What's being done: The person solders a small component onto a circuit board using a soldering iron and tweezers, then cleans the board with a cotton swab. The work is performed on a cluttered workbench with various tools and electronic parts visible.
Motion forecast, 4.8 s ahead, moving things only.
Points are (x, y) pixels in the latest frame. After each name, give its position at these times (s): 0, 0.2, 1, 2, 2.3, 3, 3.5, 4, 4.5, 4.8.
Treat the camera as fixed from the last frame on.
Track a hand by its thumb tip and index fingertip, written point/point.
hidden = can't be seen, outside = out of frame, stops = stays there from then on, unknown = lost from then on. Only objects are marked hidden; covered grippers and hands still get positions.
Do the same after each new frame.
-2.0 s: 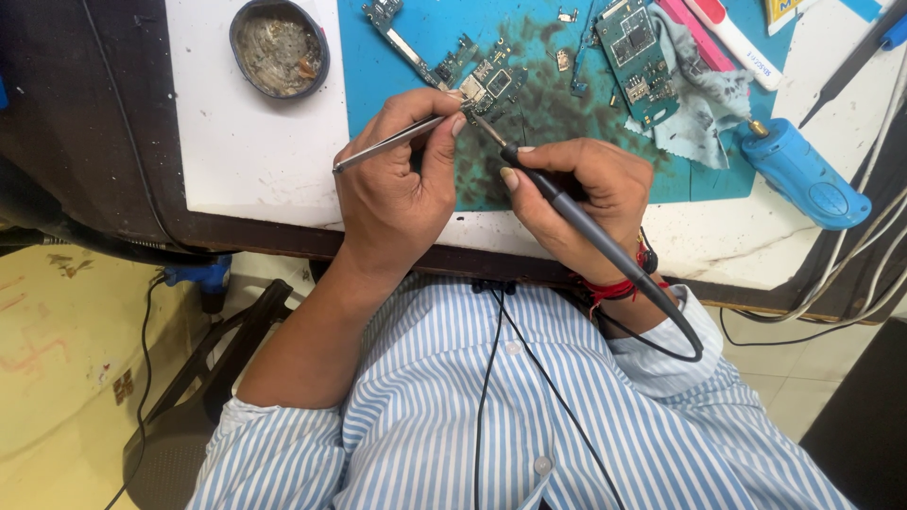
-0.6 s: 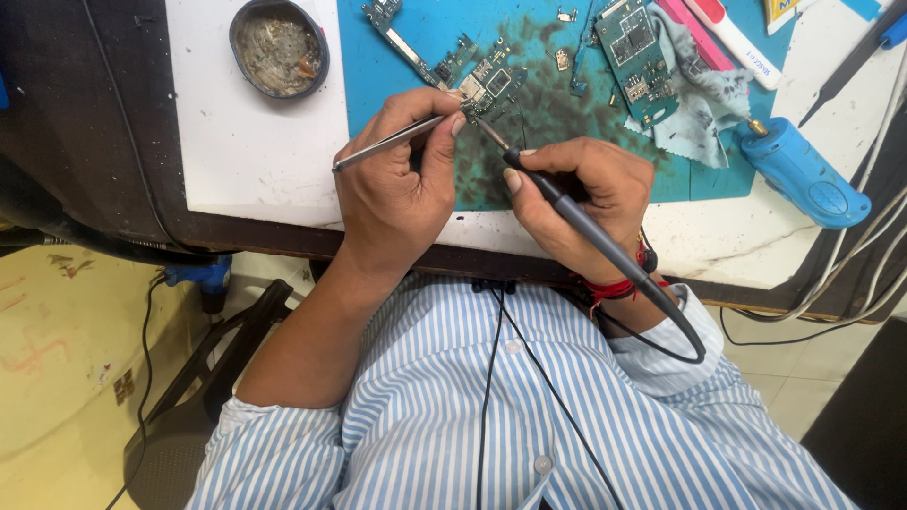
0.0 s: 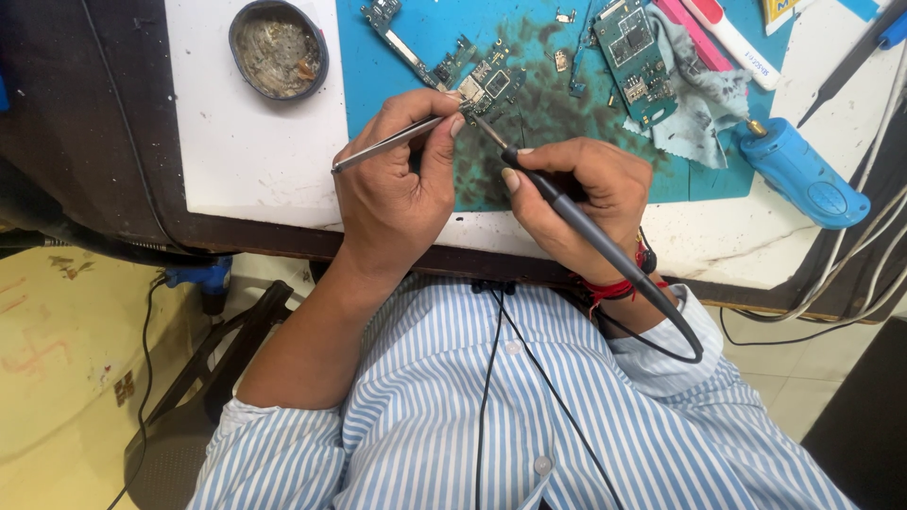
soldering iron with dark grey handle: (574, 213) (578, 218) (606, 206) (623, 135) (614, 188) (608, 200) stops
metal tweezers: (398, 139) (398, 140) (366, 131) (383, 141) (404, 119) (402, 124) (416, 124) stops
small phone circuit board with long narrow arm: (479, 85) (479, 85) (486, 87) (504, 79) (494, 78) stops
left hand: (457, 116)/(449, 101) (457, 116)/(450, 101) (437, 111)/(426, 89) (451, 115)/(437, 97) (467, 112)/(458, 92) (469, 110)/(462, 98) (476, 110)/(469, 102) stops
right hand: (512, 172)/(527, 155) (517, 173)/(535, 160) (543, 139)/(552, 114) (581, 86)/(613, 7) (561, 138)/(572, 116) (545, 145)/(565, 140) stops

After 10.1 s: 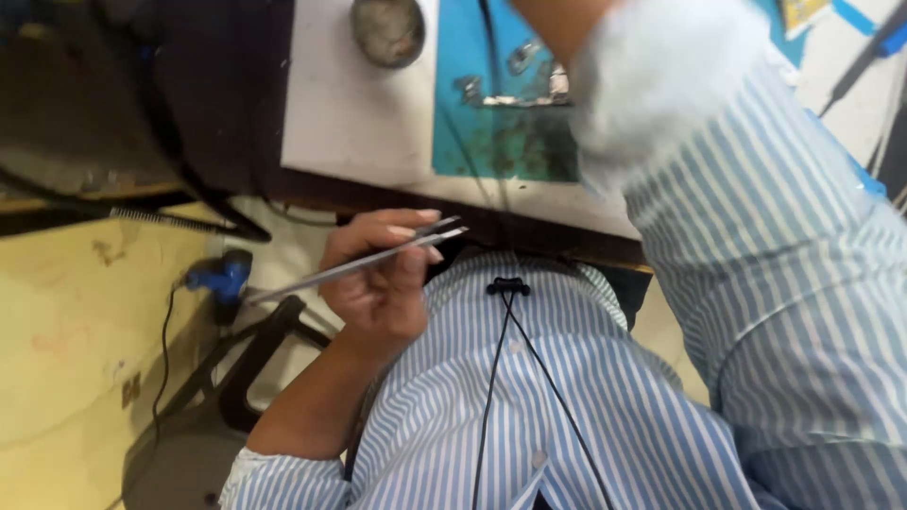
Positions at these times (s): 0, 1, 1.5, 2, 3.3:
metal tweezers: (357, 264) (485, 122) (400, 46) stops
white and red toothbrush: hidden hidden hidden (674, 67) (641, 159)
left hand: (415, 254)/(397, 236) (490, 165)/(477, 140) (479, 123)/(471, 76) (484, 151)/(485, 84) (491, 165)/(495, 100)

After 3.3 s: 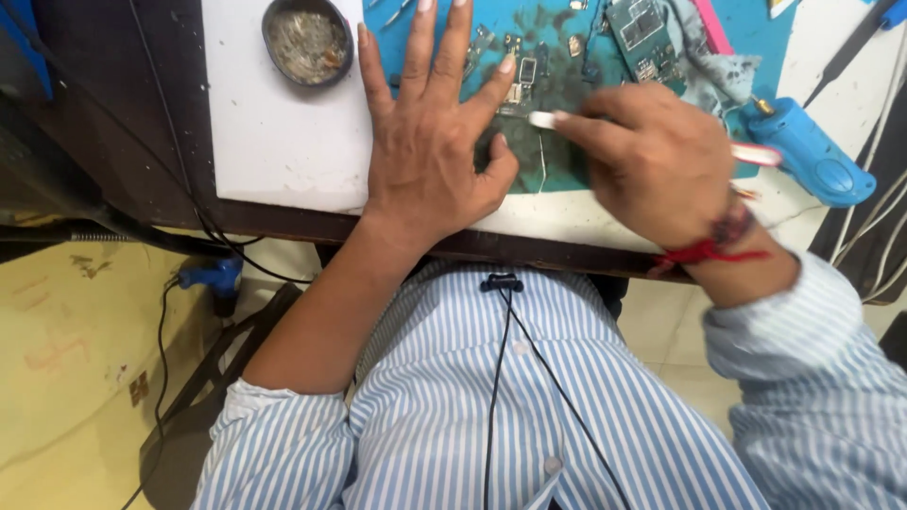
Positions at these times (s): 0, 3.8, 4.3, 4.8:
white and red toothbrush: (655, 137) (639, 124) (611, 104) (638, 113)
left hand: (496, 142)/(502, 72) (510, 70)/(516, 13) (474, 144)/(480, 83) (468, 153)/(480, 89)
right hand: (595, 141)/(564, 124) (611, 124)/(601, 108) (571, 113)/(535, 86) (589, 121)/(545, 98)

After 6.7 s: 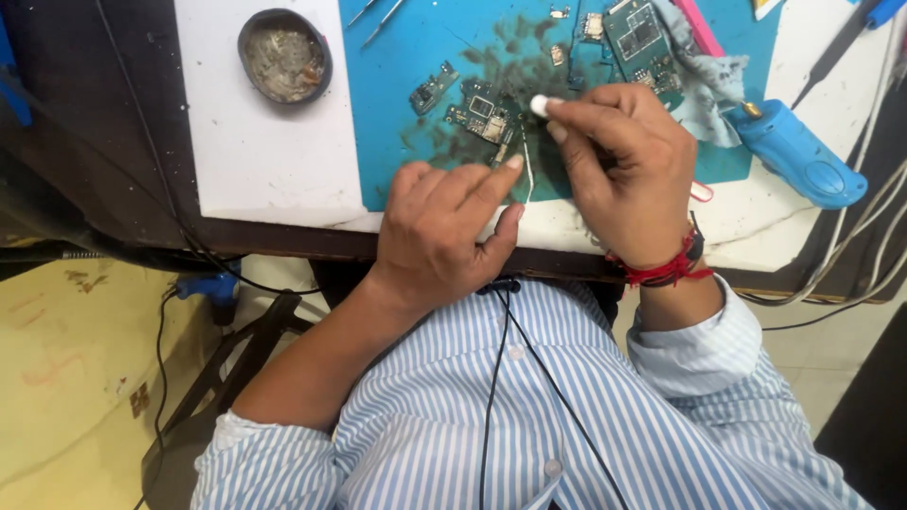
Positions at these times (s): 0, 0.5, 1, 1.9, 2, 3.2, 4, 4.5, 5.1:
white and red toothbrush: (619, 147) (598, 162) (603, 146) (603, 163) (641, 117) (626, 131) (593, 142) (603, 162) (592, 140)
left hand: (510, 202)/(507, 152) (499, 168)/(482, 95) (499, 168)/(481, 95) (499, 168)/(480, 91) (498, 171)/(479, 94) (500, 178)/(479, 93) (505, 175)/(485, 90) stops
right hand: (567, 123)/(558, 104) (546, 143)/(523, 132) (550, 134)/(531, 120) (544, 149)/(530, 141) (582, 108)/(577, 96) (562, 116)/(555, 108) (536, 127)/(528, 118) (539, 136)/(529, 121) (536, 134)/(530, 115)

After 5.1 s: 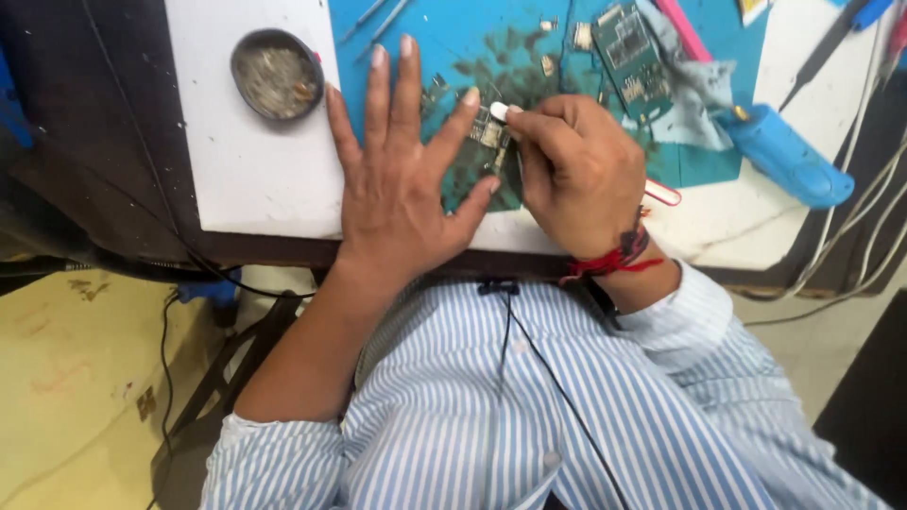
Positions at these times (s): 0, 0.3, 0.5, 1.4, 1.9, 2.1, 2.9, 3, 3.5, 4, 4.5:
white and red toothbrush: (584, 153) (601, 176) (646, 183) (621, 171) (596, 166) (601, 160) (599, 148) (605, 148) (619, 123) (595, 154) (623, 123)
right hand: (530, 148)/(523, 131) (543, 160)/(534, 148) (589, 166)/(590, 152) (570, 141)/(576, 136) (527, 144)/(524, 135) (537, 135)/(535, 125) (532, 144)/(519, 134) (541, 133)/(529, 122) (537, 140)/(522, 128) (529, 133)/(520, 127) (540, 129)/(536, 120)

